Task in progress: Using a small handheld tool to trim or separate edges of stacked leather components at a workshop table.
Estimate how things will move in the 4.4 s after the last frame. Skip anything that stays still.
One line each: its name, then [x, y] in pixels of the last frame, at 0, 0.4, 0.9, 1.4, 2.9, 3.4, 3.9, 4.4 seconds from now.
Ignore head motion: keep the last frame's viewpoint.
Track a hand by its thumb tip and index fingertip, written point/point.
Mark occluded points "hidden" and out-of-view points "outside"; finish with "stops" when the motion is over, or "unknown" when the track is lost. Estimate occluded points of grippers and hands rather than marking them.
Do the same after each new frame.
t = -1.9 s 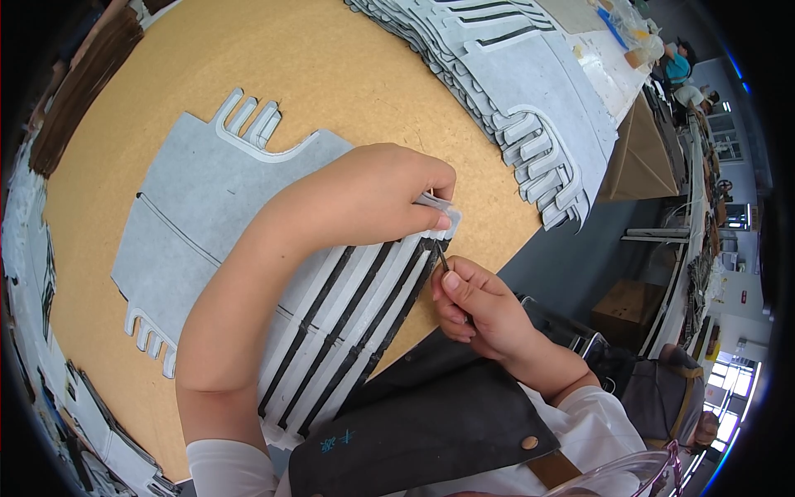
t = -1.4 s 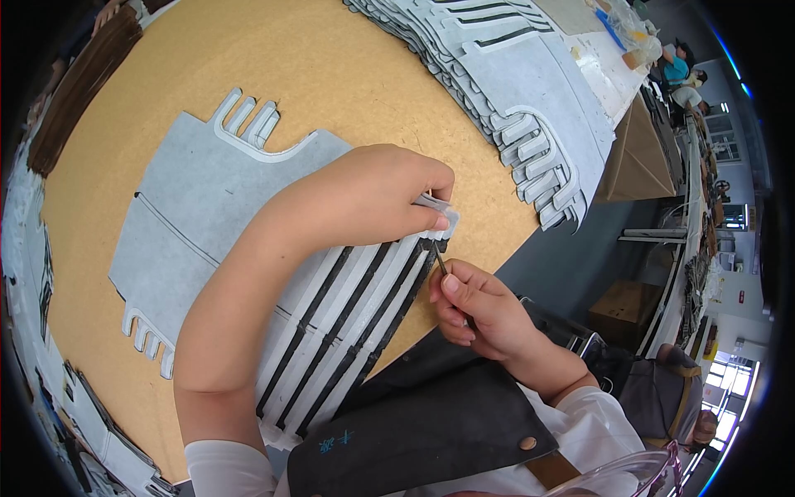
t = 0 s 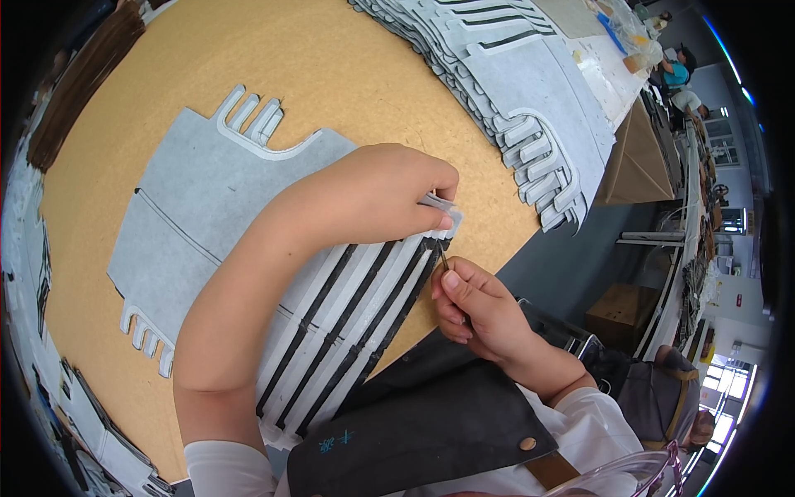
small fanned stack of grey leather panels: [265, 253] [265, 252] [252, 267] [242, 271] [259, 257] stops
red-handled thread snips: [450, 280] [448, 277] [443, 280] [474, 279] [454, 286] [458, 285] [448, 295] [441, 278]
left hand: [445, 222]/[430, 207] [443, 220]/[428, 205] [426, 205]/[428, 194] [414, 222]/[440, 199] [416, 199]/[421, 193] [427, 196]/[427, 189] [424, 229]/[415, 214] [427, 218]/[418, 205]
right hand: [448, 271]/[438, 295] [446, 270]/[437, 294] [440, 274]/[429, 296] [473, 268]/[439, 247] [458, 257]/[416, 272] [467, 261]/[421, 264] [447, 276]/[420, 299] [439, 262]/[420, 290]

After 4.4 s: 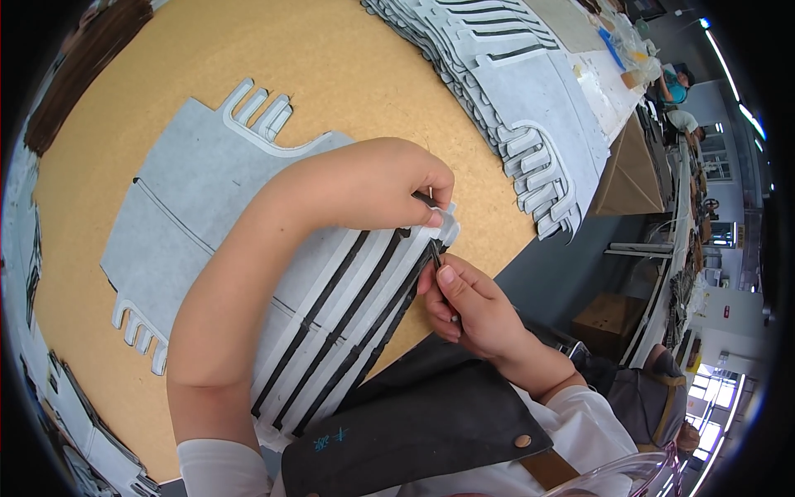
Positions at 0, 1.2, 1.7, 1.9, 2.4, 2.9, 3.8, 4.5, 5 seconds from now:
red-handled thread snips: [443, 281] [444, 296] [433, 286] [426, 278] [420, 271] [418, 270] [420, 268] [401, 255] [400, 255]
left hand: [433, 222]/[425, 209] [431, 222]/[428, 209] [408, 218]/[404, 201] [410, 214]/[404, 200] [411, 212]/[405, 197] [413, 211]/[405, 197] [379, 191]/[376, 177] [393, 194]/[379, 186] [394, 195]/[378, 185]
right hand: [443, 265]/[423, 292] [441, 281]/[421, 302] [430, 265]/[401, 280] [422, 257]/[397, 280] [412, 252]/[392, 273] [410, 252]/[395, 274] [421, 238]/[389, 230] [394, 230]/[373, 253] [393, 233]/[374, 255]

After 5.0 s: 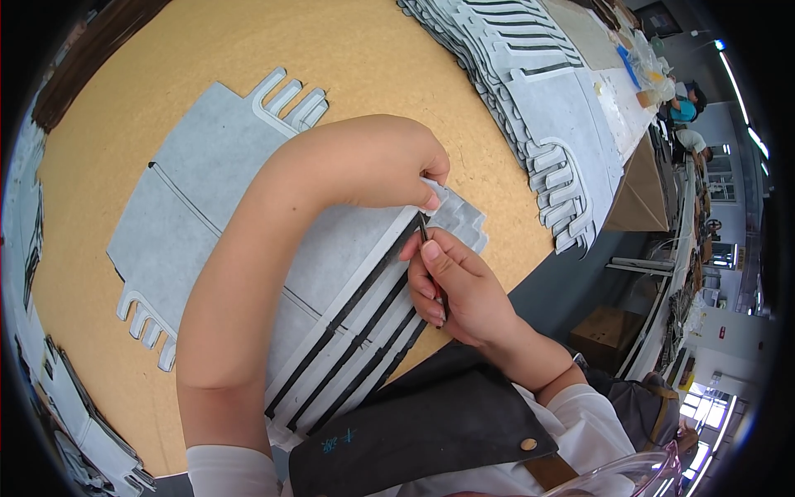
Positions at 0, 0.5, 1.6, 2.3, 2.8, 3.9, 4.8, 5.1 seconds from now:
small fanned stack of grey leather panels: [280, 255] [279, 257] [252, 298] [239, 328] [234, 333] [234, 331] [231, 314] [230, 319]
red-handled thread snips: [432, 262] [430, 263] [306, 391] [361, 420] [332, 426] [329, 423] [322, 417] [313, 419]
left hand: [430, 203]/[414, 191] [428, 201]/[416, 187] [264, 462]/[255, 454] [292, 427]/[262, 402] [295, 430]/[256, 404] [296, 432]/[254, 404] [273, 414]/[248, 394] [275, 418]/[247, 396]
right hand: [427, 240]/[406, 260] [424, 243]/[402, 262] [330, 389]/[290, 377] [336, 417]/[354, 428] [320, 425]/[340, 436] [321, 424]/[341, 434] [303, 417]/[323, 426] [298, 417]/[319, 430]

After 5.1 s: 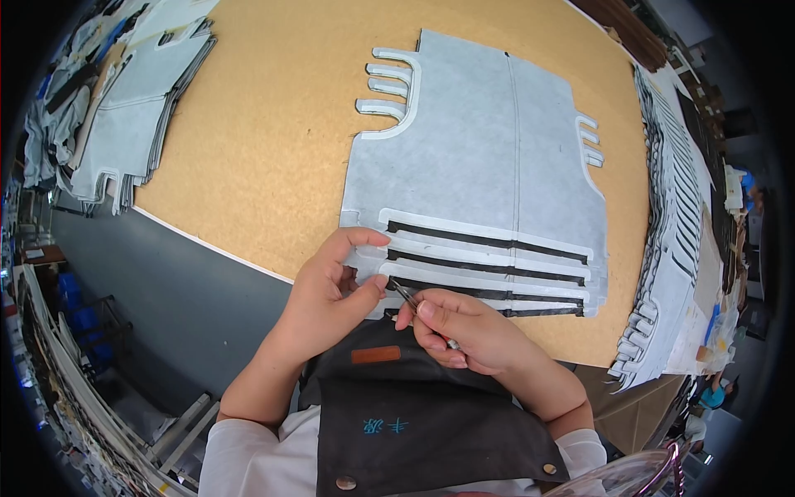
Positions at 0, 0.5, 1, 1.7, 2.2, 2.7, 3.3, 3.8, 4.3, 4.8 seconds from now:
red-handled thread snips: [422, 314] [419, 310] [418, 309] [443, 313] [420, 284] [417, 285] [449, 286] [444, 267] [424, 259] [421, 259]
left hand: [379, 284]/[383, 243] [379, 283]/[384, 242] [381, 282]/[384, 243] [380, 261]/[373, 213] [385, 260]/[384, 222] [382, 261]/[383, 222] [346, 271]/[340, 220] [374, 228]/[365, 188] [382, 225]/[379, 187] [384, 225]/[380, 189]
right hand: [421, 299]/[402, 329] [416, 301]/[405, 327] [415, 303]/[405, 328] [431, 293]/[414, 314] [418, 274]/[405, 304] [414, 278]/[404, 306] [440, 272]/[418, 295] [428, 248]/[416, 278] [417, 249]/[402, 278] [416, 251]/[405, 281]

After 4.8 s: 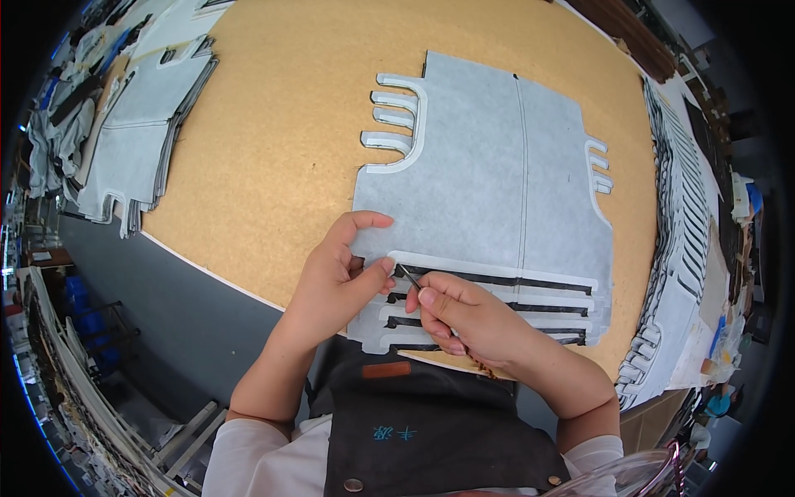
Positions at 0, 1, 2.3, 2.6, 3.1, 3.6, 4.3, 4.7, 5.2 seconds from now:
small fanned stack of grey leather panels: [489, 214] [504, 210] [483, 235] [492, 160] [485, 154] [434, 176] [453, 230] [494, 235] [502, 243]
red-handled thread snips: [427, 299] [427, 296] [632, 332] stops
left hand: [391, 263]/[387, 225] [390, 261]/[388, 221] [422, 342]/[438, 276] [520, 267]/[506, 209] [533, 201]/[547, 165] [508, 179]/[484, 133] [426, 207]/[418, 146] [482, 306]/[485, 237] [454, 299]/[459, 236]
right hand: [423, 290]/[411, 317] [418, 289]/[412, 309] [594, 314]/[616, 293] [594, 313]/[614, 295] [608, 308]/[616, 293] [604, 306]/[614, 293] [525, 288]/[541, 245] [559, 243]/[573, 219] [488, 195]/[502, 173]

